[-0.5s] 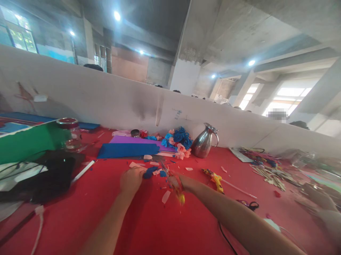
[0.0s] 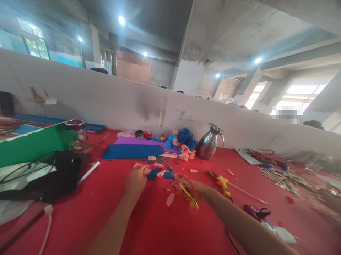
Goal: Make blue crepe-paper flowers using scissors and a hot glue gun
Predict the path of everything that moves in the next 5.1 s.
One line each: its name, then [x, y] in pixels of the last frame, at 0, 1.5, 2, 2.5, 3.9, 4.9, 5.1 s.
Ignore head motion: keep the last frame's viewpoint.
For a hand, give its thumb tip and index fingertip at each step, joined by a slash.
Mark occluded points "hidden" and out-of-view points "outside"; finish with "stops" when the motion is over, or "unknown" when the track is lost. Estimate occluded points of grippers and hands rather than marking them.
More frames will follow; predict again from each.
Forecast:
scissors with yellow and red handles: [182, 186] hidden [196, 177] [203, 186] stops
left hand: [142, 171]/[147, 170] [150, 171]/[152, 173] [154, 168]/[154, 172] [164, 172]/[161, 175] [165, 168]/[161, 175] [158, 163]/[158, 164] [161, 165]/[161, 165]

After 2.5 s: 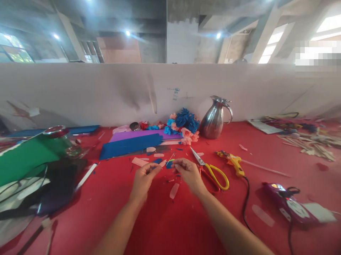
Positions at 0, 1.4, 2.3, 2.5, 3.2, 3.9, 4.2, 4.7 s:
pink crepe-paper petal: [159, 155] [159, 155] [159, 155] [161, 155] [171, 162] [172, 166] [176, 166] [175, 165]
left hand: [160, 165]/[159, 168] [160, 161]/[157, 170] [157, 155]/[158, 155] [161, 156]/[161, 156] [175, 159]/[168, 160] [176, 167]/[172, 165] [169, 162]/[170, 161] [179, 165]/[177, 168]
right hand: [177, 165]/[174, 164] [180, 164]/[176, 165] [188, 158]/[185, 163] [191, 158]/[190, 164] [176, 160]/[172, 163] [175, 165]/[174, 167] [177, 161]/[176, 165] [179, 160]/[177, 165]

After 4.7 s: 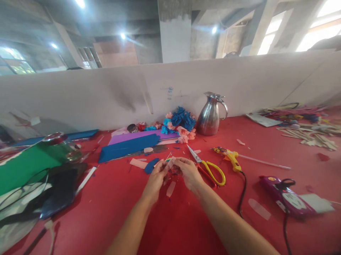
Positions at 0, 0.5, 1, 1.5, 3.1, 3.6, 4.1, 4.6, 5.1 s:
yellow hot glue gun: [231, 157] [231, 157] [231, 157] [231, 157] [230, 154] [202, 150] [180, 165] stops
pink crepe-paper petal: [170, 164] [171, 164] [171, 165] [171, 166] hidden [162, 177] stops
right hand: [172, 159]/[172, 164] [171, 160]/[172, 165] [171, 159]/[172, 165] [170, 161]/[171, 166] [229, 162]/[230, 159] [199, 156]/[201, 155] [180, 174]/[182, 169] stops

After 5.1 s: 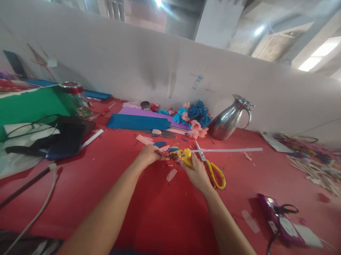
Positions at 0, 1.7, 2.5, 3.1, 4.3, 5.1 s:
yellow hot glue gun: [184, 155] [239, 167] stops
pink crepe-paper petal: [165, 158] [175, 147] [179, 150] [179, 151] stops
left hand: [167, 160]/[163, 158] [173, 149]/[170, 149] [175, 155]/[177, 147] [178, 155]/[176, 155] stops
right hand: [182, 162]/[184, 157] [197, 145]/[195, 145] [185, 146]/[180, 149] [183, 148]/[179, 151] stops

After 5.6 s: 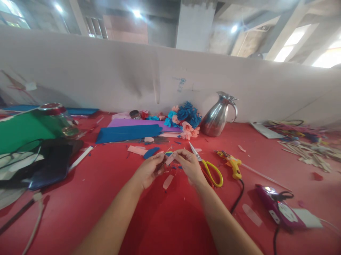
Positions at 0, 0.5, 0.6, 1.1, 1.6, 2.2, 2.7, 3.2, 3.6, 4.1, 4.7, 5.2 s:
left hand: [168, 154]/[167, 160] [171, 163]/[170, 160] [171, 163]/[170, 160] [171, 162]/[169, 162] [171, 162]/[169, 162] [170, 162]/[167, 159] [171, 163]/[168, 163] [171, 160]/[168, 160] [171, 159]/[168, 161] [171, 164]/[169, 163] stops

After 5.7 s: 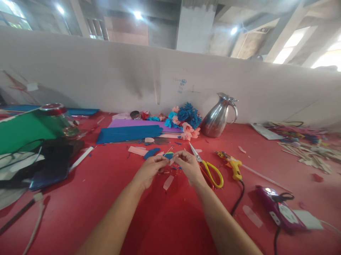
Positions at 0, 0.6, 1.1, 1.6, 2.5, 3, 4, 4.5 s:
right hand: [174, 158]/[174, 158] [174, 159]/[171, 162] [175, 160]/[171, 163] stops

